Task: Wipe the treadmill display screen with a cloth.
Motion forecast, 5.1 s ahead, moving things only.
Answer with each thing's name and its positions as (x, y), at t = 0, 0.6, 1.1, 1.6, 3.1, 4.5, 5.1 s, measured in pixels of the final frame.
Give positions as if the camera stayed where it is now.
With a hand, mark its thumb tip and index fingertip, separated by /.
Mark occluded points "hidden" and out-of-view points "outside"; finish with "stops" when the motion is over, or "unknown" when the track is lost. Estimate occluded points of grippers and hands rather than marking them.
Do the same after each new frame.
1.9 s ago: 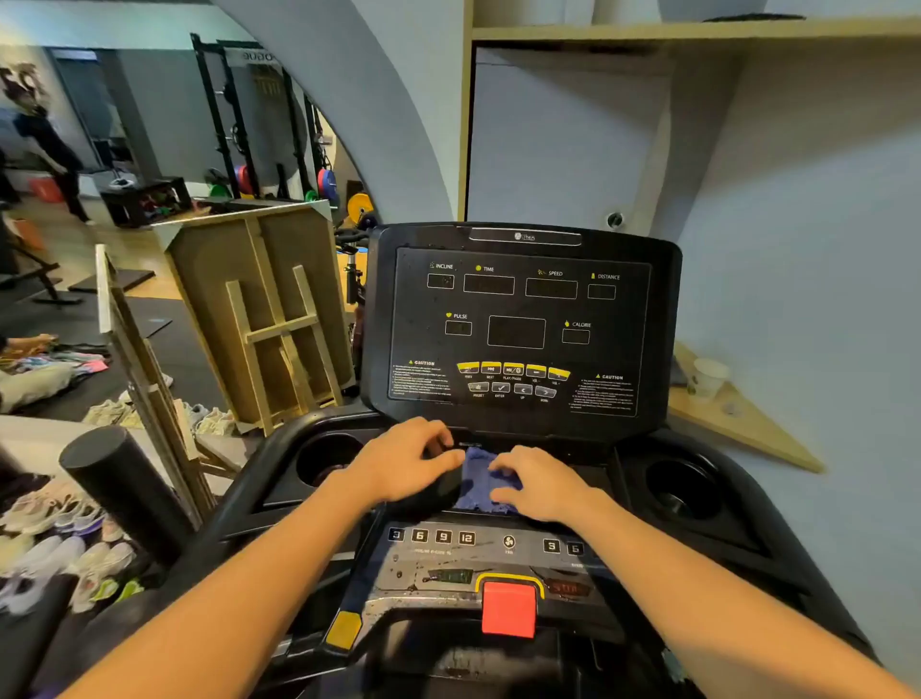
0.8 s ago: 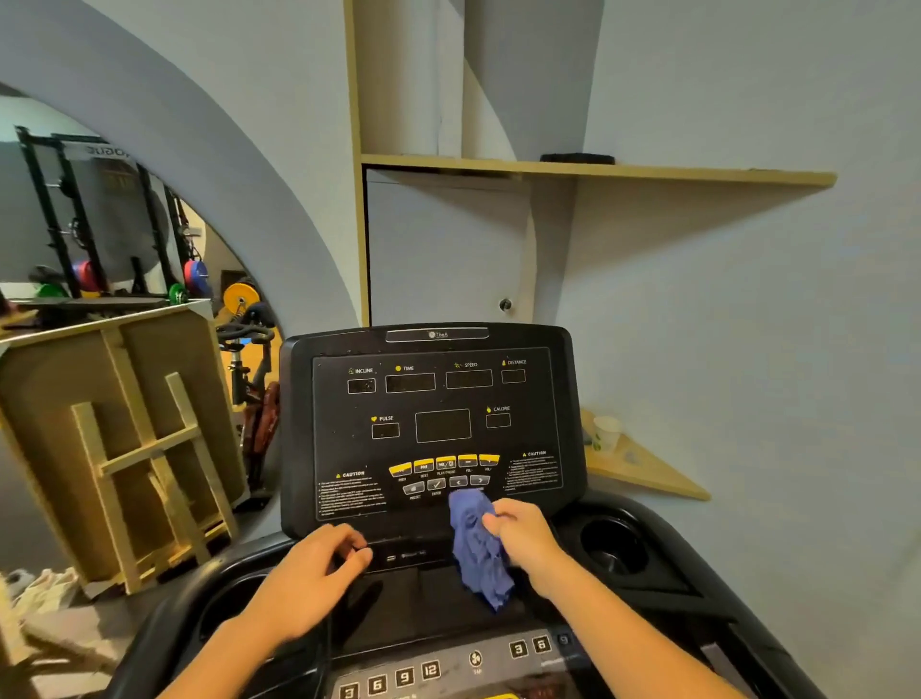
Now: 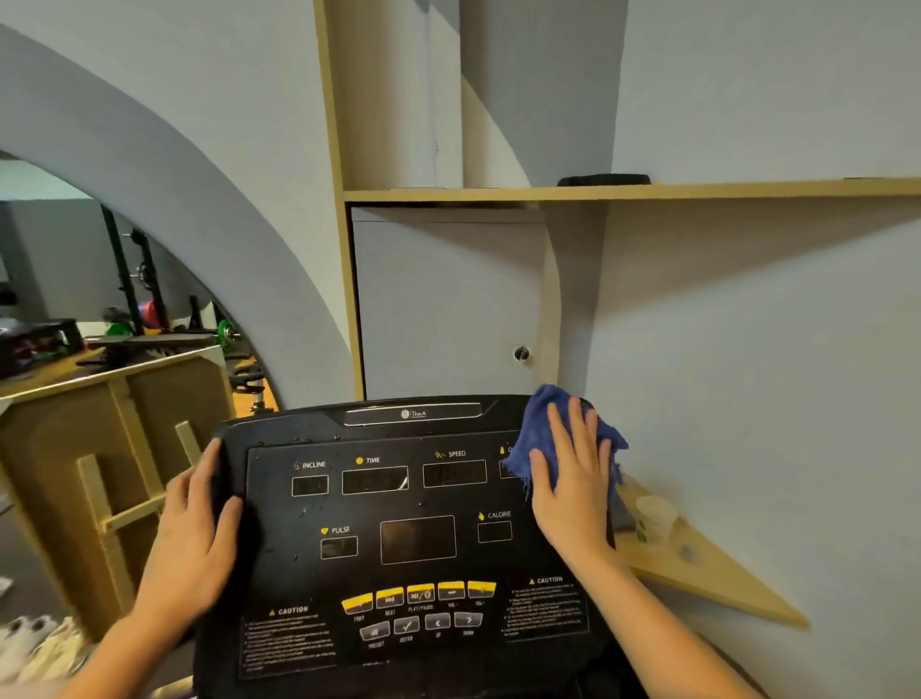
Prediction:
blue cloth: (564, 442) (520, 460) (567, 442) (494, 443) (476, 483) (396, 441) (317, 507)
left hand: (239, 499)/(215, 444) (237, 499)/(212, 447) (237, 501)/(212, 449) (235, 502)/(209, 451) (234, 504)/(208, 455) (231, 624)/(202, 560) (237, 620)/(205, 561)
right hand: (538, 446)/(555, 407) (491, 484)/(491, 436) (543, 445)/(557, 408) (457, 460)/(460, 416) (448, 503)/(446, 456) (360, 460)/(368, 410) (294, 546)/(268, 495)

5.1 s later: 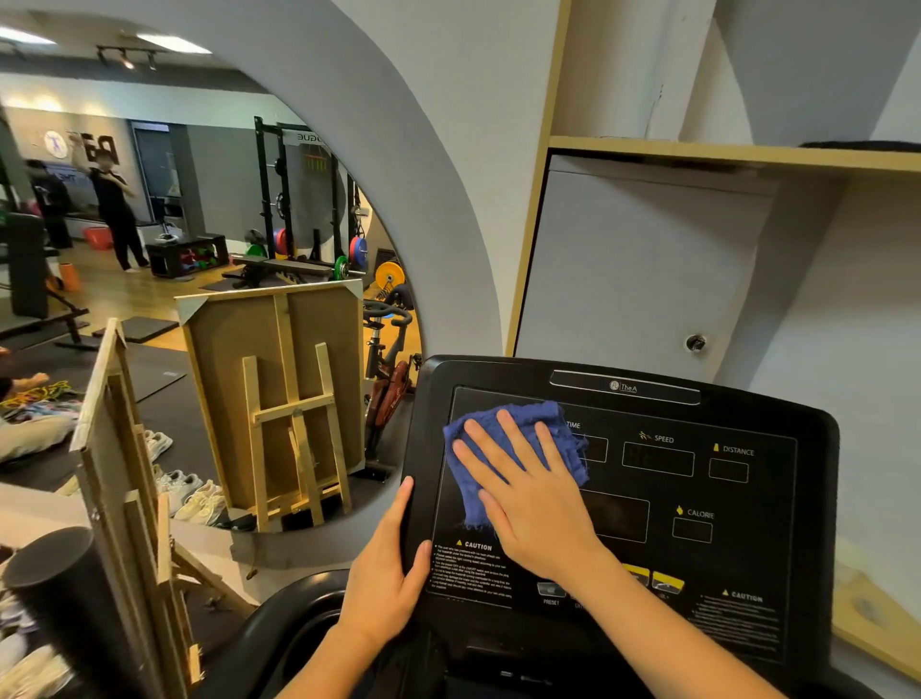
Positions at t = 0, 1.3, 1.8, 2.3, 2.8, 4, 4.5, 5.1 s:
blue cloth: (512, 457) (477, 486) (587, 406) (449, 438) (462, 568) (656, 636) (727, 647) (713, 520)
left hand: (436, 542)/(406, 479) (392, 538)/(377, 490) (368, 488)/(365, 449) (346, 437)/(343, 396) (433, 400)/(417, 350) (458, 429)/(437, 368) stops
right hand: (486, 488)/(469, 434) (459, 523)/(439, 469) (545, 416)/(550, 369) (409, 484)/(395, 438) (429, 630)/(409, 568) outside/(616, 627) (698, 690)/(688, 615) (665, 535)/(670, 482)

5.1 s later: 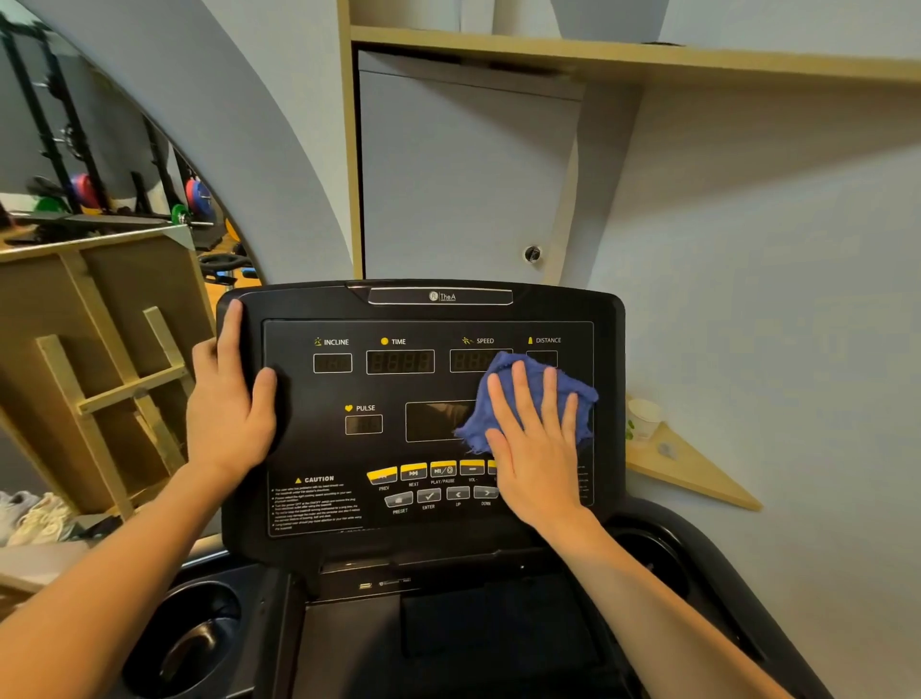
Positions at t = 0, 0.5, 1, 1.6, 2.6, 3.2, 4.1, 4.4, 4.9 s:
blue cloth: (530, 404) (533, 486) (504, 360) (474, 481) (481, 302) (589, 312) (491, 306) (410, 303) (293, 321)
left hand: (269, 363)/(230, 302) (270, 365)/(231, 304) (267, 364)/(230, 303) (266, 363)/(229, 303) (265, 364)/(230, 304) (266, 364)/(230, 305) (248, 430)/(207, 374) (235, 484)/(208, 428) (214, 526)/(199, 474)
right hand: (491, 426)/(495, 379) (521, 514)/(501, 469) (466, 379)/(472, 334) (464, 505)/(443, 457) (450, 314)/(460, 270) (568, 323)/(585, 281) (448, 309)/(472, 267) (357, 319)/(372, 266) (251, 367)/(232, 298)

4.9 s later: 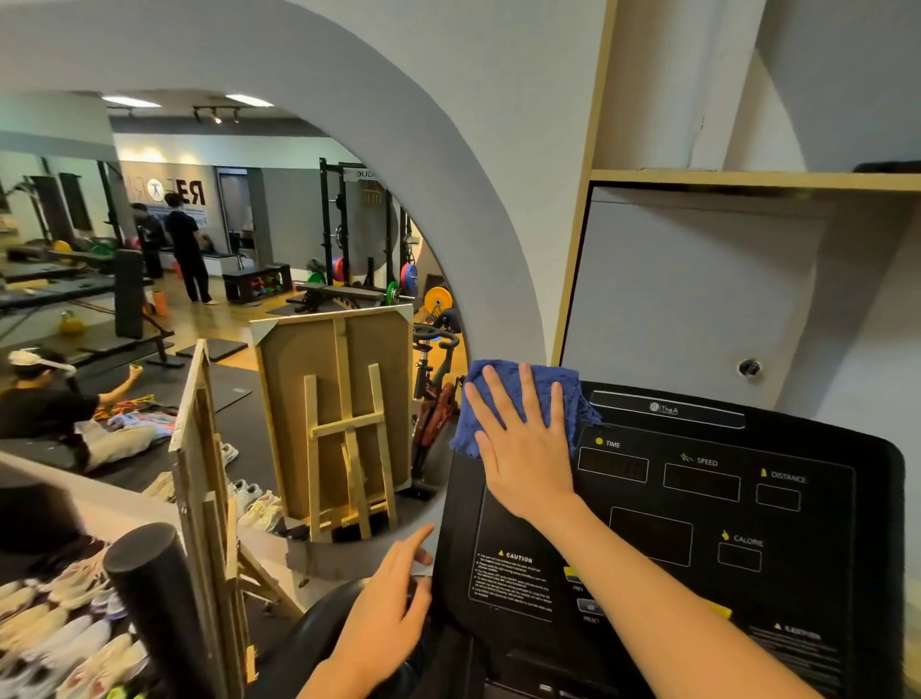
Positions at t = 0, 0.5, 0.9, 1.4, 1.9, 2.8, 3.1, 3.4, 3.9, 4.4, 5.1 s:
blue cloth: (520, 408) (484, 497) (482, 566) (491, 592) (519, 613) (673, 669) (738, 685) (775, 691) (795, 668) (811, 565) (804, 501)
left hand: (431, 572)/(433, 523) (412, 454)/(411, 415) (473, 381)/(479, 350) (497, 376)/(502, 382) (495, 376)/(497, 383) stops
right hand: (480, 440)/(478, 382) (454, 545)/(439, 491) (457, 623)/(442, 560) (470, 646)/(451, 583) (501, 660)/(486, 596) outside/(641, 633) outside/(707, 649) outside/(745, 654) (783, 694)/(770, 625) (782, 580)/(792, 523) (764, 513)/(774, 459)

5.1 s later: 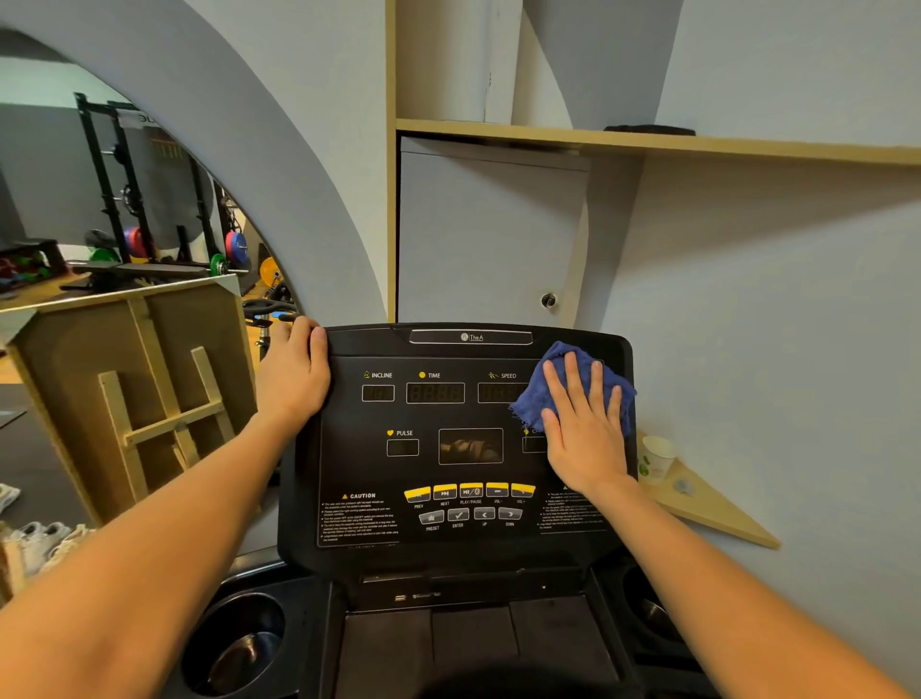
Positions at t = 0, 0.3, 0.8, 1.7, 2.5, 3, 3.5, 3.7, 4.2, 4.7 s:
blue cloth: (574, 391) (540, 371) (475, 358) (393, 392) (401, 468) (475, 493) (522, 439) (508, 417) (444, 435) (459, 459)
left hand: (318, 329)/(319, 339) (319, 329)/(319, 337) (317, 329)/(318, 336) (316, 329)/(318, 338) (316, 329)/(320, 337) (317, 329)/(321, 337) (318, 329)/(320, 335) (317, 330)/(321, 335) (318, 329)/(321, 338) (300, 396)/(279, 363)
right hand: (550, 406)/(555, 364) (511, 391)/(518, 345) (443, 381)/(449, 336) (362, 422)/(354, 371) (380, 507)/(362, 456) (461, 527)/(454, 472) (494, 465)/(500, 418) (474, 438)/(484, 391) (414, 464)/(403, 423) (463, 451)/(447, 438)

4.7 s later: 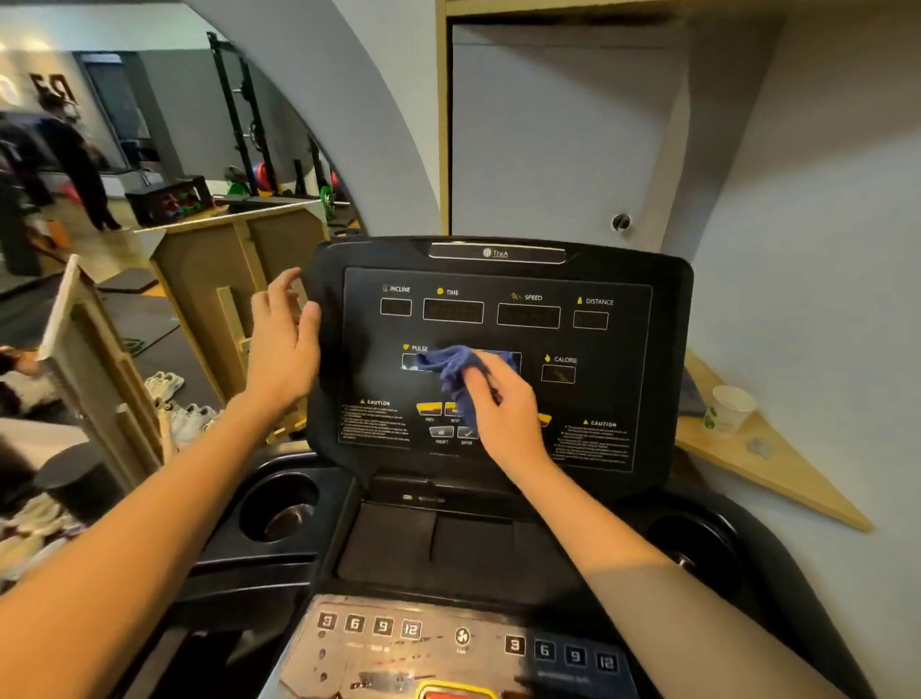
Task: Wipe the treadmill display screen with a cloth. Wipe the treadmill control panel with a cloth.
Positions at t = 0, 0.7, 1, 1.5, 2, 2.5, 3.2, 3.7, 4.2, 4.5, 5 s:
blue cloth: (463, 379) (620, 527) (704, 587) (774, 681) outside (592, 681) outside (551, 671) outside (564, 671) outside
left hand: (311, 302)/(297, 271) (232, 439)/(254, 402) (239, 464)/(262, 425) (270, 624)/(274, 573) outside/(280, 653) outside/(280, 648) stops
right hand: (467, 371)/(454, 357) (681, 510)/(641, 481) (775, 574)/(720, 527) (823, 632)/(786, 612) outside outside/(588, 631) outside/(604, 679) (497, 686)/(504, 609) outside/(540, 678) (514, 673)/(529, 600) outside/(410, 677)

